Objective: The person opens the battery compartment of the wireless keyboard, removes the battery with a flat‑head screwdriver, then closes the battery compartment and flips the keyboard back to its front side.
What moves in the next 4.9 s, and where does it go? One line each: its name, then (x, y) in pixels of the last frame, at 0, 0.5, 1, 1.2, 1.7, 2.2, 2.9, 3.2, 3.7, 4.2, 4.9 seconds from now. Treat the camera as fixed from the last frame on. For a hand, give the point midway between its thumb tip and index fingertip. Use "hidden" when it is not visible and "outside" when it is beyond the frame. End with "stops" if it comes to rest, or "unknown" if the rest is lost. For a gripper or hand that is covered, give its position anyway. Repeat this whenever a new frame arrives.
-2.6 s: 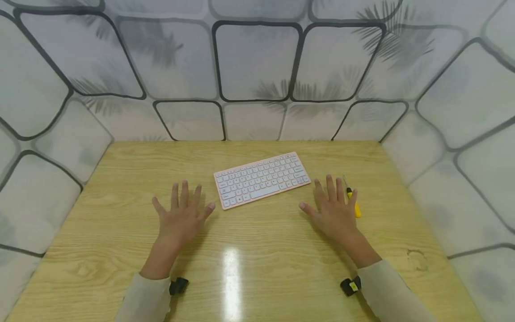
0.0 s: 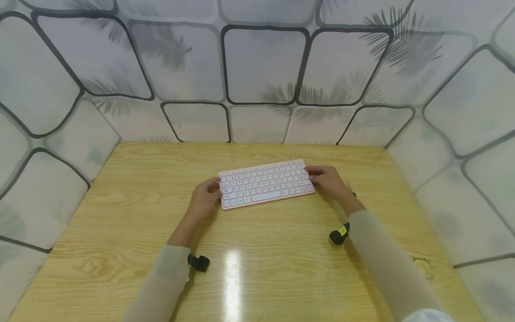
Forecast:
pink wireless keyboard with white keys: (266, 184) (266, 188) (267, 192) (268, 192) (269, 188) (271, 186) (266, 186) (265, 184) (268, 177) (273, 172) (267, 167)
left hand: (221, 184) (221, 183) (223, 184) (222, 185) (222, 185) (240, 179) (306, 173) (306, 172) (304, 158) (293, 140) (275, 129)
right hand: (307, 172) (310, 184) (312, 189) (312, 189) (314, 182) (314, 178) (313, 174) (312, 173) (311, 160) (299, 143) (281, 134)

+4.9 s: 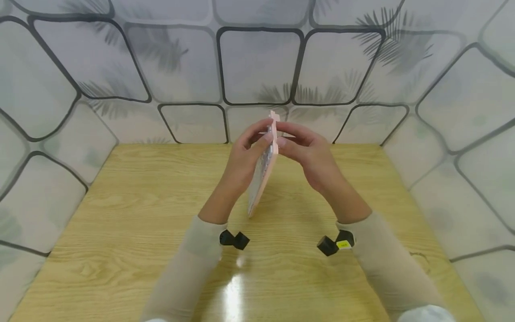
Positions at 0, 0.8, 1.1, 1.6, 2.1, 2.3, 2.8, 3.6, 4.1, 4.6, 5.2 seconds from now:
pink wireless keyboard with white keys: (264, 165) (242, 164) (233, 165) (223, 168) (208, 176) (204, 180) (203, 185) (230, 194) (248, 197) (259, 196) (262, 196)
left hand: (271, 129) (231, 127) (217, 127) (198, 132) (173, 148) (165, 157) (152, 177) (184, 186) (204, 191) (216, 191) (219, 192)
right hand: (277, 133) (243, 159) (241, 174) (246, 192) (248, 195) (249, 195) (252, 190) (277, 188) (292, 188) (302, 189) (306, 189)

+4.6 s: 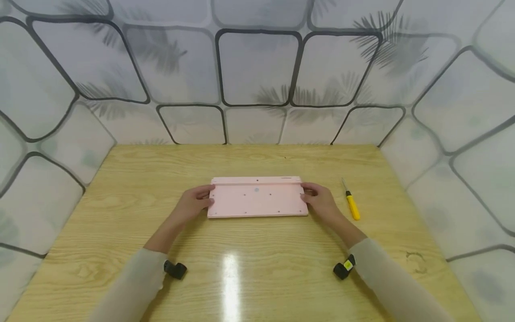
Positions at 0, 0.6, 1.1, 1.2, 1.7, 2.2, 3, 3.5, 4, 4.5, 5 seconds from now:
left hand: (214, 192) (218, 193) (219, 193) (219, 193) (218, 193) (217, 190) (267, 176) (287, 177) stops
right hand: (300, 190) (304, 190) (304, 189) (304, 189) (304, 191) (305, 187) (298, 180) stops

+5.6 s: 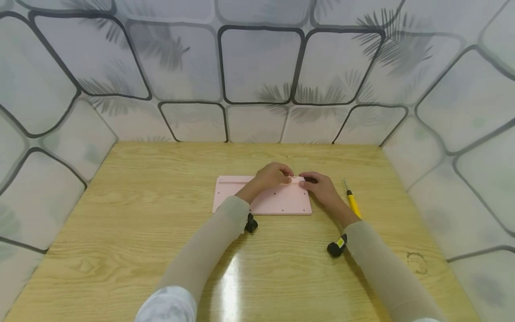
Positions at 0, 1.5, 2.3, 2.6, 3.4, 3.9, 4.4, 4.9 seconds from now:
small pink battery cover: (292, 178) (276, 170) (248, 166) (242, 164) (240, 161) stops
left hand: (292, 178) (275, 169) (248, 164) (241, 162) (238, 160) (238, 160) (239, 158) (252, 160)

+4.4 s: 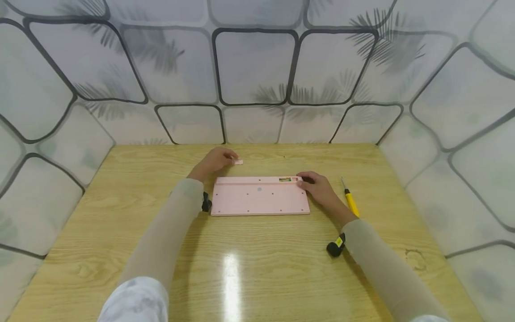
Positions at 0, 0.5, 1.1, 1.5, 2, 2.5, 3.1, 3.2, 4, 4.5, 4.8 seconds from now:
left hand: (236, 159) (249, 161) (273, 175) (277, 177) stops
right hand: (297, 178) (297, 178) (297, 178) (297, 178) (297, 178) (298, 178) (313, 181) (318, 182) (350, 194) (348, 197) (347, 198)

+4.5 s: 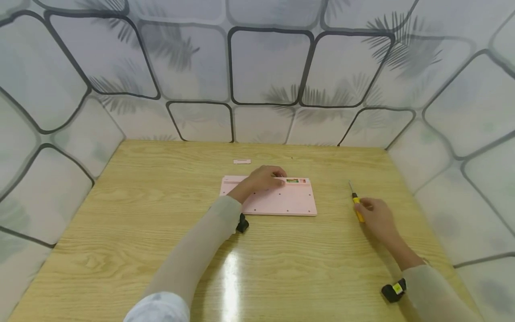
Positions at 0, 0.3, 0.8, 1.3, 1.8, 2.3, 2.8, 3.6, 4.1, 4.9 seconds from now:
yellow-handled screwdriver: (356, 200) (355, 200) (355, 200) (354, 201) (354, 198) (357, 193) (356, 187) (340, 176) (325, 170) (317, 170)
right hand: (357, 201) (355, 202) (356, 204) (357, 203) (357, 199) (365, 193) (366, 184) (351, 167) (336, 162) (325, 160)

